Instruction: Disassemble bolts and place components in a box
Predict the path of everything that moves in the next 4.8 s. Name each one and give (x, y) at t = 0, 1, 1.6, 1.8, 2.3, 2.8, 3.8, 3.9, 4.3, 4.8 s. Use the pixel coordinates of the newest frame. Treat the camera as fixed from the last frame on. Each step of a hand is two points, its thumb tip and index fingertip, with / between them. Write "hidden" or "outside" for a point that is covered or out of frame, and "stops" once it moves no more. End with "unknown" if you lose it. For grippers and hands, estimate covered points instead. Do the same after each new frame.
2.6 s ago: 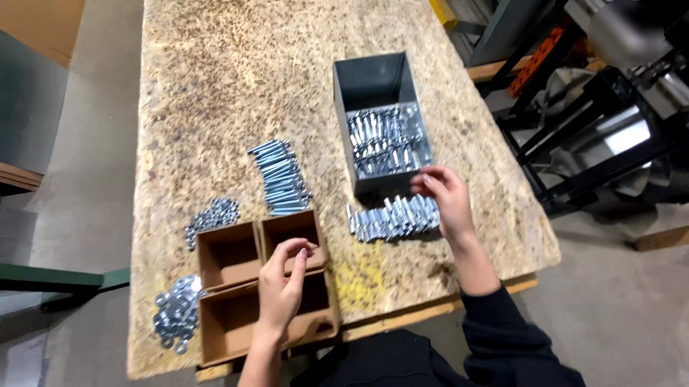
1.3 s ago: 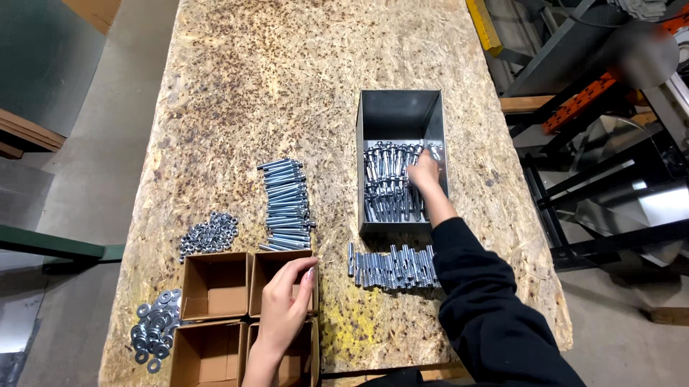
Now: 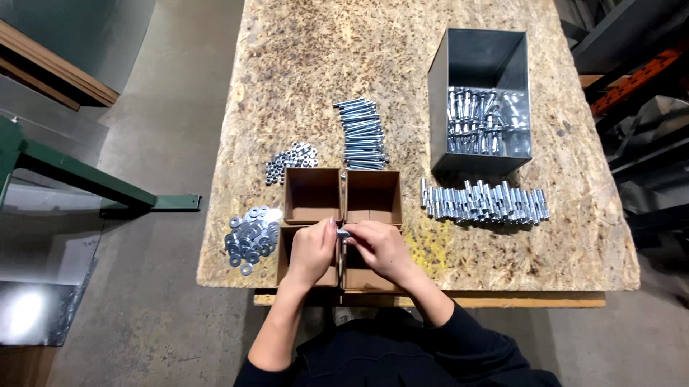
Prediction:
steel bolt: (349, 234) (347, 235) (343, 234) (344, 226) (367, 216) (356, 224) (361, 232) (361, 233) (363, 239) (382, 241)
steel hex nut: (339, 232) (337, 232) hidden hidden hidden hidden (319, 214) stops
flat steel washer: (343, 233) (342, 233) (338, 234) (338, 225) (359, 212) (348, 222) hidden hidden hidden hidden
slotted metal sleeve: hidden (351, 236) (345, 235) (346, 228) (368, 217) (357, 224) (362, 233) (362, 234) (362, 239) (375, 241)
left hand: (335, 223)/(328, 236) (334, 231)/(335, 225) (330, 217)/(322, 234) (323, 206)/(315, 233) (322, 201)/(320, 200) (345, 238)/(356, 210) (319, 270)/(320, 253) (318, 266)/(319, 255) (343, 252)/(342, 233) (369, 247)/(372, 234)
right hand: (346, 240)/(340, 232) (347, 240)/(340, 233) (340, 239)/(332, 229) (344, 233)/(338, 222) (363, 222)/(360, 213) (356, 230)/(352, 220) (360, 240)/(355, 228) (360, 240)/(355, 228) (357, 246)/(355, 227) (372, 252)/(370, 230)

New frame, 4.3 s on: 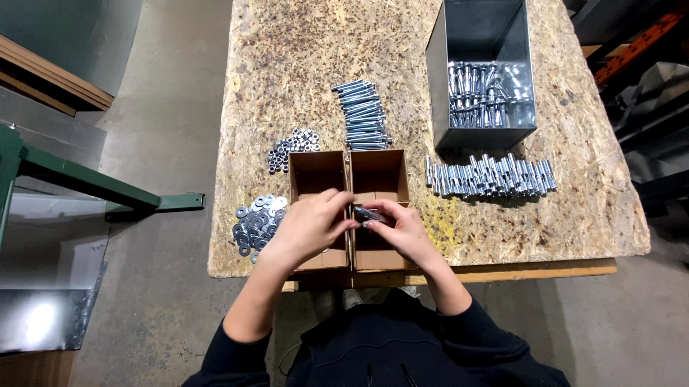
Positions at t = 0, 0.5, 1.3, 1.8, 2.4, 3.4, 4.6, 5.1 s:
steel bolt: (370, 215) (390, 216) (425, 193) (417, 187) hidden hidden hidden hidden
slotted metal sleeve: (369, 215) (383, 216) hidden hidden (387, 239) stops
steel bolt: hidden hidden hidden hidden hidden hidden (470, 114) (414, 176)
steel hex nut: hidden hidden hidden hidden hidden hidden (465, 106) (407, 171)
flat steel washer: hidden hidden hidden hidden hidden hidden (466, 109) (410, 173)
slotted metal sleeve: hidden hidden hidden hidden hidden hidden (471, 116) (416, 177)
left hand: (352, 228)/(349, 210) (377, 222)/(380, 209) (384, 243)/(385, 243) (389, 227)/(388, 224) (320, 227)/(318, 222) (418, 142)/(416, 144) (450, 107)/(450, 97) (408, 167)/(398, 173)
right hand: (365, 223)/(361, 204) (380, 228)/(377, 206) (421, 198)/(419, 189) (416, 190)/(413, 182) (370, 181)/(369, 183) (497, 97)/(498, 87) (473, 121)/(469, 107) (414, 176)/(404, 168)

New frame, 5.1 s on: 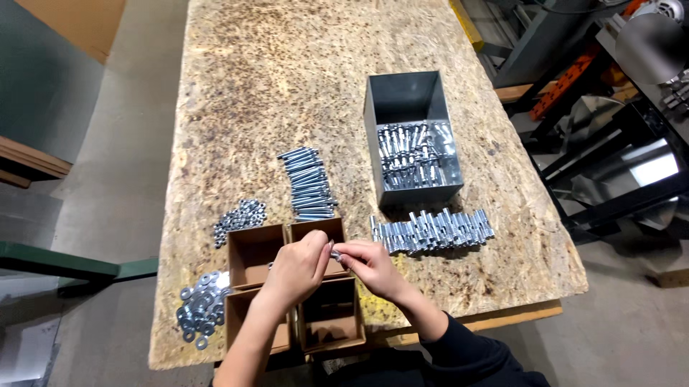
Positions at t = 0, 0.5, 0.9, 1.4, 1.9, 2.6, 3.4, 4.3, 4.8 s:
steel bolt: (338, 255) (298, 280) (287, 291) (274, 280) (274, 261) (277, 250) (295, 245) (275, 278) (294, 299)
steel hex nut: (331, 250) (292, 277) hidden hidden hidden hidden hidden hidden (272, 269)
flat steel washer: (334, 253) (293, 281) (279, 294) (266, 283) (265, 262) (269, 250) (284, 243) (260, 280) (277, 303)
slotted metal sleeve: (340, 256) (295, 287) (280, 299) (267, 288) (267, 266) (271, 252) (290, 247) (269, 281) (289, 302)
left hand: (331, 247)/(324, 253) (290, 273)/(286, 275) (273, 284)/(272, 286) (265, 262)/(258, 280) (264, 243)/(256, 258) (269, 233)/(261, 263) (278, 259)/(271, 253) (263, 288)/(267, 270) (276, 313)/(281, 296)
right hand: (338, 256)/(327, 249) (301, 282)/(287, 276) (292, 293)/(280, 286) (272, 286)/(261, 276) (267, 264)/(260, 255) (272, 257)/(268, 244) (294, 253)/(292, 239) (272, 285)/(269, 272) (293, 308)/(286, 296)

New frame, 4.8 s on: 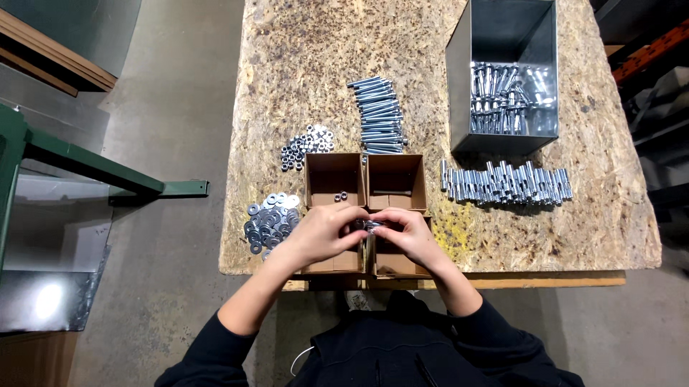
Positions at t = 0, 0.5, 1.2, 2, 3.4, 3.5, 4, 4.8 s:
steel bolt: (376, 225) (389, 217) (395, 230) (472, 216) hidden hidden (386, 193) (386, 193)
flat steel washer: (366, 225) hidden hidden (346, 245) stops
slotted metal sleeve: (377, 225) (389, 217) (387, 229) hidden (401, 271) stops
left hand: (363, 234)/(368, 219) (345, 240)/(350, 226) (375, 237)/(377, 221) (395, 252)/(393, 248) (328, 223)/(329, 225) (325, 224)/(326, 227) (367, 221)/(367, 222) (436, 186)/(433, 189)
right hand: (374, 233)/(368, 221) (391, 226)/(387, 213) (393, 236)/(388, 218) (477, 227)/(469, 216) (385, 182)/(385, 182) (386, 183)/(386, 184) (399, 183)/(398, 179) (521, 174)/(514, 167)

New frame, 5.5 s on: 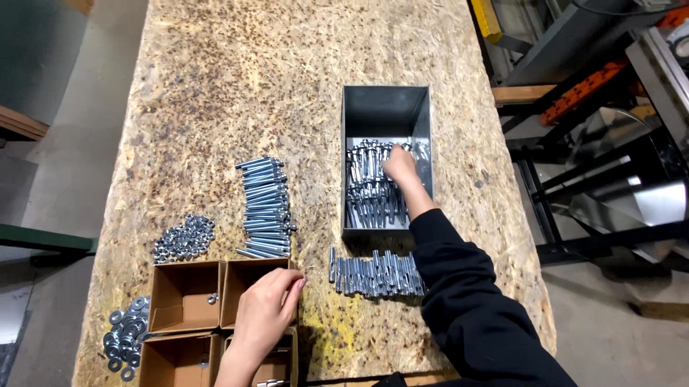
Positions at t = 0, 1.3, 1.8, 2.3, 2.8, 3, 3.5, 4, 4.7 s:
steel bolt: hidden (286, 326) (212, 359) (185, 353) (180, 327) (178, 319) (188, 305) (189, 303) (194, 311)
steel hex nut: hidden (278, 319) (200, 354) (177, 348) (171, 325) (171, 315) (177, 302) (179, 301) hidden
flat steel washer: hidden (286, 317) (214, 348) (190, 344) (183, 320) (183, 312) (188, 299) (190, 299) (194, 306)
slotted metal sleeve: hidden (289, 329) (216, 361) (189, 355) (184, 329) (182, 321) (192, 305) (192, 304) (197, 312)
left hand: (301, 282)/(300, 282) (271, 331)/(275, 318) (177, 359)/(195, 358) (159, 352)/(166, 346) (173, 300)/(172, 328) (163, 306)/(169, 317) (182, 280)/(178, 318) (178, 284)/(172, 315) (173, 296)/(173, 323)
right hand: (386, 162)/(394, 149) (295, 322)/(279, 313) (224, 356)/(210, 349) (193, 352)/(181, 344) (168, 339)/(159, 328) (174, 326)/(166, 315) (180, 313)/(176, 301) (184, 312)/(179, 298) (194, 318)/(189, 305)

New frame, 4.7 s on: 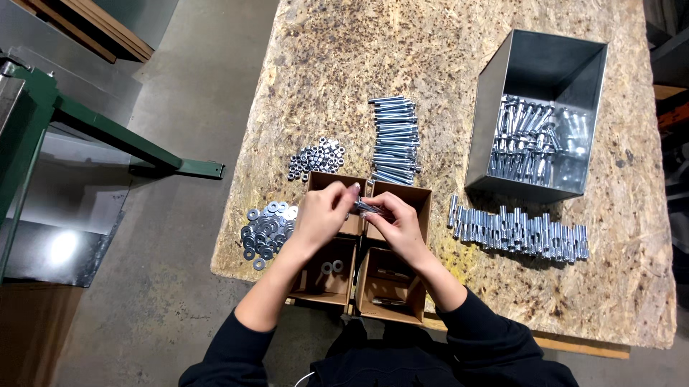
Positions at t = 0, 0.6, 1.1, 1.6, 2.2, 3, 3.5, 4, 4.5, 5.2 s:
steel bolt: (367, 207) (388, 212) (390, 222) (371, 239) (400, 256) (406, 267) (458, 250) (462, 244) (396, 218) (381, 229)
flat steel washer: (360, 205) (380, 208) (381, 218) (345, 237) hidden hidden (328, 269) stops
slotted metal sleeve: (369, 209) (391, 214) (391, 224) (371, 240) (400, 258) (400, 265) (404, 276) (404, 299) stops
left hand: (356, 188)/(346, 214) (343, 206)/(340, 205) (363, 225)/(377, 201) (346, 244)/(355, 227) (336, 282)/(335, 271) (380, 257)/(386, 255) (388, 284)/(386, 283) (388, 291)/(384, 293) (360, 240)/(373, 231) (323, 252)/(333, 248)
right hand: (363, 214)/(362, 201) (385, 219)/(385, 205) (386, 230)/(387, 216) (369, 248)/(367, 233) (398, 266)/(398, 252) (408, 278)/(402, 259) (465, 258)/(455, 248) (469, 254)/(460, 242) (397, 229)/(396, 218) (391, 225)/(391, 224)

